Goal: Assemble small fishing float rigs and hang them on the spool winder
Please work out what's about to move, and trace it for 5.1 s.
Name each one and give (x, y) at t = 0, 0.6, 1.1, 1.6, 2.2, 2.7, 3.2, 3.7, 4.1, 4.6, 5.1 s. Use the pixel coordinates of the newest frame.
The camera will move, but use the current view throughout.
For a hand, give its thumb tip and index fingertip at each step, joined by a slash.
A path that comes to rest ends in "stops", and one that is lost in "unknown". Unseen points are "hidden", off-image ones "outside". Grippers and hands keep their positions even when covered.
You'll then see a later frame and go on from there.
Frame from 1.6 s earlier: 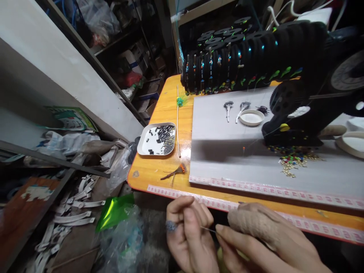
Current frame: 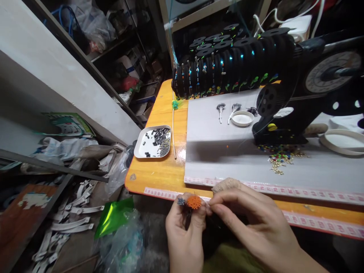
gray-blue bead stopper bundle: (181, 202) (179, 200) (183, 200) (147, 188) (196, 199) (196, 204) (191, 221) (197, 222) (168, 231) (156, 243) (140, 226)
orange bead stopper bundle: (194, 203) (188, 201) (192, 200) (158, 185) (168, 168) stops
left hand: (203, 203)/(202, 205) (197, 200)/(200, 212) (200, 202)/(203, 207) (159, 185)/(158, 187) (201, 200)/(212, 209) (203, 205)/(209, 209) (194, 218)/(202, 222) (200, 218)/(207, 223) (184, 218)/(187, 221) (172, 235)/(177, 235) (162, 221)/(161, 230)
right hand: (216, 202)/(213, 207) (222, 203)/(218, 209) (221, 212)/(207, 207) (228, 205)/(221, 204) (216, 198)/(209, 201) (220, 200)/(213, 204) (228, 215)/(221, 215) (222, 214)/(216, 214) (227, 216)/(222, 220) (222, 219)/(210, 224) (236, 206)/(222, 203)

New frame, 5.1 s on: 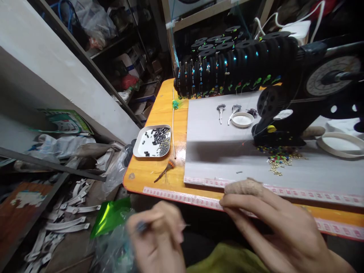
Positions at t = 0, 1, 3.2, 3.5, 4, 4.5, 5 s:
gray-blue bead stopper bundle: (141, 227) (200, 226) hidden hidden hidden hidden (174, 208)
small black float seat: hidden hidden hidden hidden hidden (155, 143) (209, 216)
left hand: (163, 221)/(162, 231) (201, 222)/(210, 227) unknown
right hand: (237, 207)/(224, 204) (234, 217)/(224, 219) unknown

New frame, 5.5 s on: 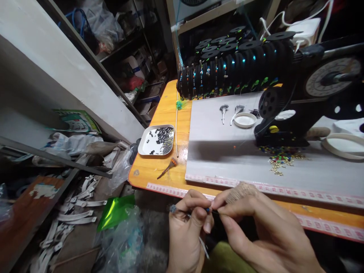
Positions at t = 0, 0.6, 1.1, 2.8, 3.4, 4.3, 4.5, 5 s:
gray-blue bead stopper bundle: (173, 209) (173, 209) (171, 212) (158, 235) (198, 208) (193, 209) (195, 208) (174, 216)
small black float seat: (208, 210) (209, 209) (213, 209) (227, 156) (229, 150) (234, 150) (235, 151) (234, 153)
left hand: (203, 208)/(207, 207) (204, 209)/(206, 205) (207, 216)/(203, 209) (182, 215)/(185, 203) (206, 204)/(214, 205) (191, 210)/(192, 220) (194, 209)/(194, 220) (187, 212)/(189, 217)
right hand: (227, 214)/(225, 226) (224, 213)/(220, 220) (221, 210)/(212, 208) (225, 230)/(210, 233) (209, 202)/(201, 206) (224, 208)/(214, 211) (225, 208)/(215, 211) (220, 217)/(214, 221)

